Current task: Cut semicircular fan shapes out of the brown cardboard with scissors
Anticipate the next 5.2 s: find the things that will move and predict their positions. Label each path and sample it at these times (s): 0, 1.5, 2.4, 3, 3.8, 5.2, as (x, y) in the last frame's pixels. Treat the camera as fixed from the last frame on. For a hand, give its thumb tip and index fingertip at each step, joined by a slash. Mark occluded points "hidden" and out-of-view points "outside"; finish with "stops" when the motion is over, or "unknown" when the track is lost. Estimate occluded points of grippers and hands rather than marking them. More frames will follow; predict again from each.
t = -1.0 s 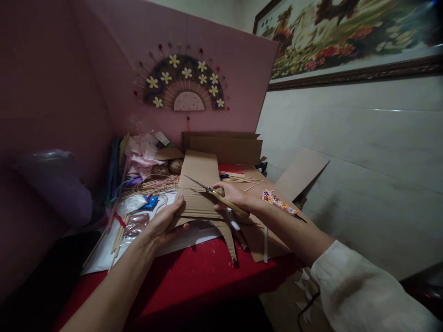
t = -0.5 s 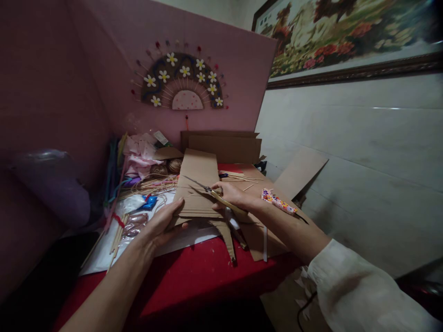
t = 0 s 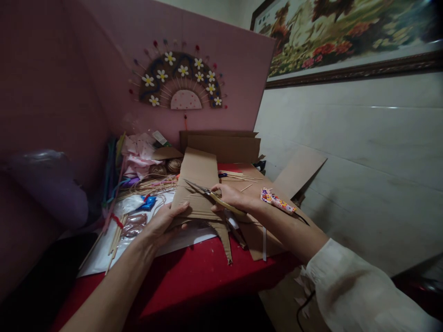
gold-handled scissors: (209, 194) hidden (253, 194) (246, 195) (248, 192) (251, 195)
long brown cardboard sheet: (198, 175) (201, 173) (208, 160) (204, 172) (205, 181) (212, 164)
semicircular cardboard piece: (199, 207) (203, 202) (210, 200) (207, 205) (210, 204) (205, 194)
left hand: (193, 204)/(190, 201) (191, 199)/(193, 203) (181, 193)/(201, 198) (198, 208)/(200, 204) (194, 209)/(193, 208) (207, 193)/(208, 186)

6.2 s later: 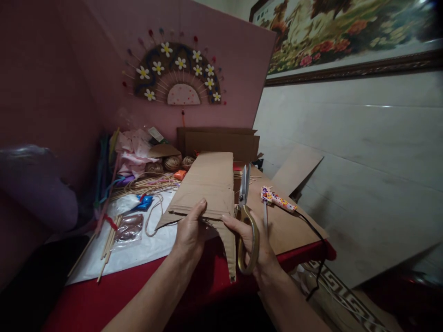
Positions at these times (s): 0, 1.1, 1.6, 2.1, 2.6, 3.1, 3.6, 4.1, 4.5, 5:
gold-handled scissors: (242, 202) (246, 203) (252, 203) (250, 203) (252, 200) (248, 204) (246, 232) (214, 212) (211, 212) (211, 214)
long brown cardboard sheet: (209, 182) (213, 174) (214, 168) (214, 169) (215, 165) (215, 160) (194, 134) (177, 133) (172, 134) (175, 138)
semicircular cardboard piece: (202, 206) (203, 206) (205, 206) (204, 205) (206, 204) (201, 203) (176, 184) (163, 179) stops
left hand: (209, 201)/(207, 196) (212, 203)/(208, 197) (213, 204)/(210, 194) (212, 202)/(207, 193) (197, 197)/(205, 191) (211, 204)/(209, 200) (185, 181)/(182, 175) (174, 178)/(169, 174) (170, 181)/(166, 177) (171, 181)/(167, 176)
right hand: (225, 213)/(226, 205) (229, 215)/(233, 205) (232, 214)/(235, 203) (235, 212)/(234, 198) (232, 216)/(236, 193) (228, 219)/(232, 201) (247, 252)/(232, 234) (212, 227)/(207, 231) (210, 228)/(202, 228) (199, 229)/(204, 231)

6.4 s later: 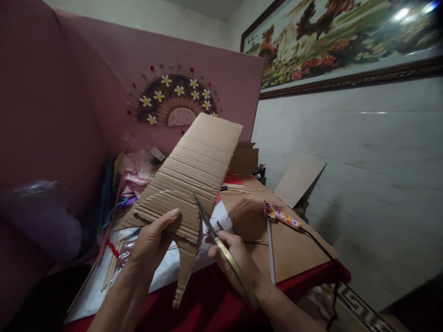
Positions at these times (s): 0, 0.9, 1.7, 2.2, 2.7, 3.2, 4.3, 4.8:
gold-handled scissors: (212, 231) (207, 234) (202, 231) (203, 232) (205, 235) (201, 229) (197, 242) (201, 241)
long brown cardboard sheet: (201, 163) (201, 170) (199, 169) (202, 169) (206, 169) (204, 164) (208, 184) (217, 175)
semicircular cardboard piece: (170, 211) (166, 213) (160, 213) (164, 214) (164, 215) (158, 213) (155, 230) (157, 232)
left hand: (179, 214)/(177, 211) (175, 216)/(174, 213) (169, 217)/(165, 213) (172, 218)/(169, 214) (173, 219)/(171, 216) (165, 218)/(163, 215) (167, 232)/(164, 234) (167, 235)/(164, 234)

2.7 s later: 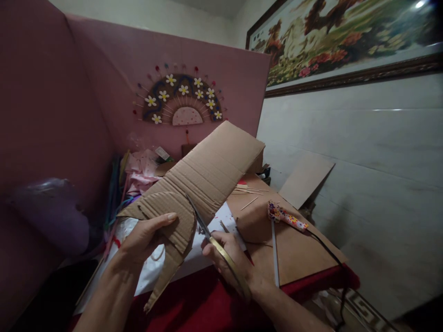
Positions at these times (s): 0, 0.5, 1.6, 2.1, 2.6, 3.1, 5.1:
gold-handled scissors: (208, 234) (203, 229) (200, 241) (203, 241) (207, 240) (209, 241) (198, 238)
long brown cardboard sheet: (210, 169) (208, 163) (211, 184) (220, 175) (217, 179) (217, 187) hidden
semicircular cardboard piece: (168, 214) (162, 211) (159, 228) (161, 230) (157, 226) (163, 233) hidden
left hand: (177, 218)/(174, 215) (169, 216)/(166, 213) (170, 231)/(168, 232) (171, 233)/(168, 232) (168, 230)/(164, 233) (173, 235)/(169, 242) unknown
right hand: (200, 246)/(207, 256) (214, 233)/(203, 250) (207, 240)/(202, 260) unknown

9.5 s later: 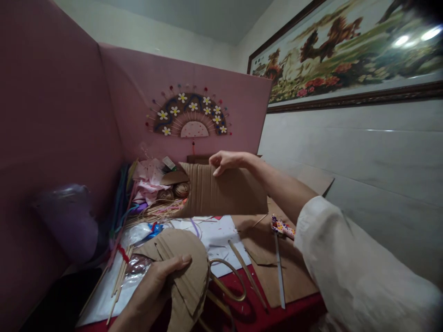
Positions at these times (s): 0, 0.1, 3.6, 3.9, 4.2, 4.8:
gold-handled scissors: (210, 277) (210, 277) (210, 277) (210, 277) (210, 277) (231, 269)
long brown cardboard sheet: (225, 192) (231, 169) (229, 171) stops
semicircular cardboard piece: (183, 261) (184, 262) hidden (187, 252) (185, 257) (195, 250)
right hand: (214, 176)/(217, 168) (223, 154)/(223, 148) (225, 172)/(227, 173) (228, 167)/(230, 167) (210, 207)/(215, 215) (242, 308)/(236, 282)

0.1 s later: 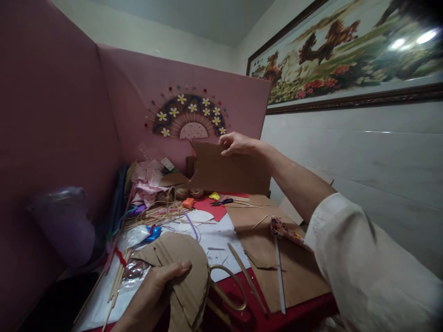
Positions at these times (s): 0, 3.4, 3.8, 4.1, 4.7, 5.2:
gold-handled scissors: (210, 283) (210, 283) (210, 283) (210, 283) (231, 274) (239, 261)
semicircular cardboard piece: (183, 266) hidden (186, 255) (184, 261) (194, 254) (185, 224)
right hand: (222, 155)/(222, 149) (225, 173)/(226, 174) (227, 169)/(230, 168) (209, 209)/(214, 217) (242, 316)/(236, 287) (250, 276)/(245, 265)

